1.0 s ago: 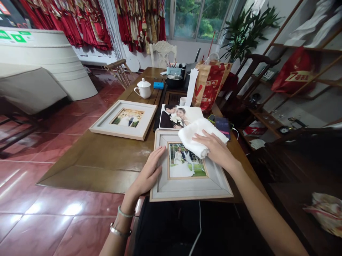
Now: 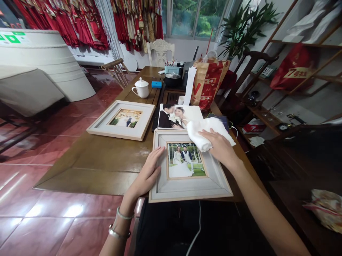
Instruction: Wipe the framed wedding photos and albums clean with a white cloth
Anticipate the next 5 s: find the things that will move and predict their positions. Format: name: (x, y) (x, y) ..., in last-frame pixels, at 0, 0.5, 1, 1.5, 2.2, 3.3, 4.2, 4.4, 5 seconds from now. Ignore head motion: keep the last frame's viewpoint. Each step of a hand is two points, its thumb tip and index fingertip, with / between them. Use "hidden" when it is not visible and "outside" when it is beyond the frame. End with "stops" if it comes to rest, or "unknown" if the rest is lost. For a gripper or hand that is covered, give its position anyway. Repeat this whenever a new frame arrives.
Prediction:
white cloth: (209, 134) (209, 196) (213, 146) (206, 190) (180, 200) (169, 133) (193, 148) (183, 164) (217, 146)
right hand: (212, 146)/(197, 134) (225, 207)/(202, 200) (217, 161)/(201, 146) (221, 200)/(195, 194) (200, 229)/(161, 222) (181, 146)/(157, 139) (197, 163)/(176, 151) (190, 183)/(163, 169) (219, 161)/(198, 148)

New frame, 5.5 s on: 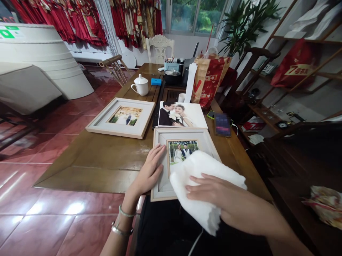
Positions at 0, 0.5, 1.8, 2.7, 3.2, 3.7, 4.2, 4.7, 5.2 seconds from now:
white cloth: (206, 188) (215, 145) (191, 171) (203, 200) (214, 143) (215, 173) (190, 136) (196, 140) (190, 154)
left hand: (162, 164)/(168, 147) (161, 164)/(168, 147) (162, 161)/(167, 146) (163, 162)/(168, 147) (162, 164)/(168, 148) (163, 162)/(168, 147) (162, 163)/(172, 153) (162, 163)/(173, 158) (160, 163)/(166, 146)
right hand: (224, 205)/(187, 198) (213, 160)/(193, 146) (203, 190)/(171, 173) (221, 217)/(190, 211) (217, 159)/(197, 143) (228, 192)/(194, 180) (192, 146)/(174, 137) (200, 153)/(180, 144) (193, 175)/(170, 157)

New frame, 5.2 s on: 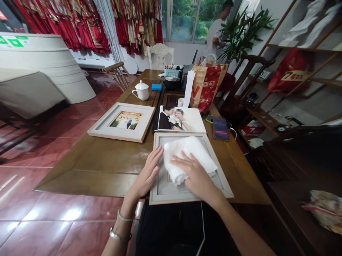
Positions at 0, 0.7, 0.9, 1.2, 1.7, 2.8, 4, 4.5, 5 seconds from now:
white cloth: (189, 158) (217, 168) (209, 144) (182, 156) (243, 175) (237, 172) stops
framed garden wedding photo: (186, 164) (185, 163) (187, 164) (187, 165) (187, 162) (149, 148) hidden (121, 115) (122, 117)
left hand: (159, 167)/(165, 150) (162, 167)/(167, 151) (162, 167)/(167, 151) (157, 163)/(161, 147) (163, 165)/(147, 147) (84, 171)/(115, 156) unknown
right hand: (192, 178)/(170, 161) (233, 188)/(204, 176) (218, 161)/(195, 148) (186, 173)/(164, 158) (248, 179)/(244, 166) (191, 170)/(184, 166) (215, 191)/(201, 181) (214, 188)/(203, 179) (215, 188)/(202, 179)

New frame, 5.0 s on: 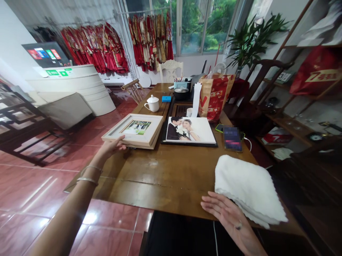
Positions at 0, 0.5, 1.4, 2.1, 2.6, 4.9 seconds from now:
white cloth: (248, 189) (248, 189) (248, 184) (308, 199) (252, 189) (232, 161)
white close-up wedding portrait: (190, 130) (190, 130) (191, 129) (192, 136) (194, 183) (193, 177)
left hand: (127, 136)/(123, 140) (139, 138)/(134, 148) (180, 128)/(173, 128) (173, 134)/(169, 134) (174, 178)/(168, 170) (176, 179)/(178, 163)
right hand: (223, 205)/(210, 193) (244, 210)/(244, 186) (241, 196)/(231, 175) (266, 217)/(258, 191) (265, 186)/(238, 178) (236, 175)/(233, 161)

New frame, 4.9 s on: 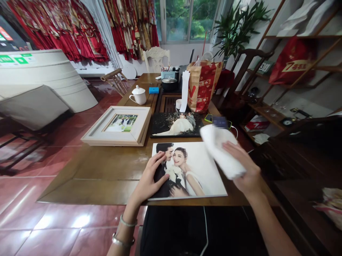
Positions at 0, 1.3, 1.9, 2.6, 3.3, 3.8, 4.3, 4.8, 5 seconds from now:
white cloth: (222, 149) (203, 145) (215, 168) (213, 184) (180, 197) (184, 177) (212, 173) (173, 145) (165, 147)
left hand: (168, 173)/(169, 157) (167, 172)/(171, 156) (164, 167)/(162, 154) (163, 168)/(167, 156) (148, 161)/(158, 151) (147, 161)/(156, 150) (160, 168)/(161, 156) (160, 171)/(163, 168) (160, 171)/(163, 168)
right hand: (225, 163)/(222, 149) (202, 158)/(188, 144) (221, 186)/(198, 163) (225, 207)/(195, 187) (191, 223)/(162, 204) (183, 199)/(166, 180) (215, 194)/(194, 171) (170, 157)/(160, 146) (163, 159)/(153, 148)

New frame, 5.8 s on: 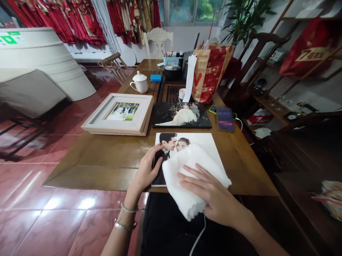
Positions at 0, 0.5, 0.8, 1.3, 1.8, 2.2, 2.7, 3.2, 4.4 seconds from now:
white cloth: (194, 178) (209, 146) (198, 180) (213, 145) (210, 171) (203, 140) (216, 160) (212, 152) (202, 184)
right hand: (207, 201)/(178, 185) (202, 161)/(188, 144) (208, 203)/(178, 187) (207, 159)/(194, 142) (219, 193)/(191, 174) (198, 155)/(183, 138) (221, 182)/(196, 159) (205, 170)/(190, 150) (215, 217)/(180, 186)

